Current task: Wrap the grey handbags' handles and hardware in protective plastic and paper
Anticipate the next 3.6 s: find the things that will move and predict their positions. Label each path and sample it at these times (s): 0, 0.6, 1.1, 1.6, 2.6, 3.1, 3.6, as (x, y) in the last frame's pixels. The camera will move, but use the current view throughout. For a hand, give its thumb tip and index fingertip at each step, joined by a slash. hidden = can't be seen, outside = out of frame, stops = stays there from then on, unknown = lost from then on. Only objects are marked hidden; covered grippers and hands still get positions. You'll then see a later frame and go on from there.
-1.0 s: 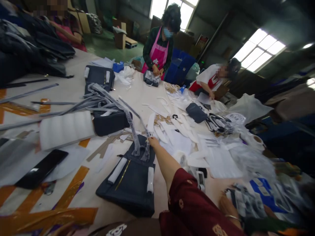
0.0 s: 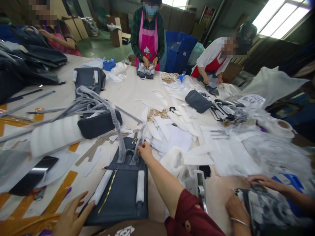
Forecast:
plastic-wrapped grey shoulder strap: (142, 123) (140, 130) (147, 134) (145, 144) hidden hidden hidden
left hand: (92, 204)/(91, 194) (142, 137)/(141, 137) (140, 133)/(142, 134) (136, 139)/(134, 145) unknown
right hand: (137, 146)/(140, 147) (133, 155)/(135, 156) (133, 157)/(134, 158) unknown

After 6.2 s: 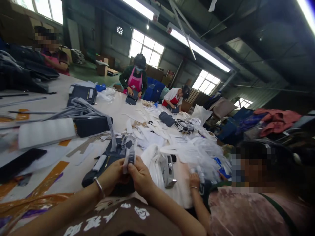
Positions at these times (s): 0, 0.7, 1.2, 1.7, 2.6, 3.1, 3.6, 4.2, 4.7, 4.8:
plastic-wrapped grey shoulder strap: (129, 155) (139, 181) (133, 163) (124, 159) (130, 154) (132, 156) (130, 160) (131, 158) (129, 155) (129, 155)
left hand: (135, 171)/(135, 170) (149, 181)/(146, 181) (140, 165)/(135, 160) (134, 159)/(131, 159) (134, 154)/(131, 152) (134, 154)/(131, 153) (136, 154)/(130, 161) (137, 158)/(133, 161) (132, 150)/(129, 157) (132, 148)/(127, 156)
right hand: (129, 165)/(122, 168) (148, 166)/(142, 164) (136, 159)/(132, 152) (140, 155)/(131, 154) (136, 151)/(130, 152) unknown

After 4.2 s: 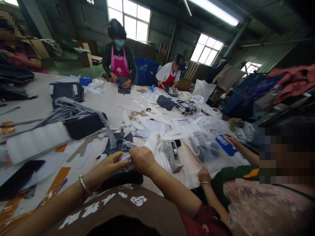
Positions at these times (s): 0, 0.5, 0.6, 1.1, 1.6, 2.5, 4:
plastic-wrapped grey shoulder strap: (125, 159) (121, 158) (121, 157) (122, 154) (126, 152) (121, 151) (125, 151)
left hand: (130, 160)/(128, 163) (122, 152)/(120, 160) (121, 151)/(118, 160) (121, 155)/(120, 165) (130, 163)/(130, 158) (123, 154)/(123, 153) (127, 162)/(128, 163)
right hand: (131, 158)/(132, 156) (124, 173)/(122, 157) (122, 176)/(122, 156) (125, 160)/(122, 160) (127, 151)/(123, 151) (126, 152)/(122, 147) (126, 152)/(129, 155)

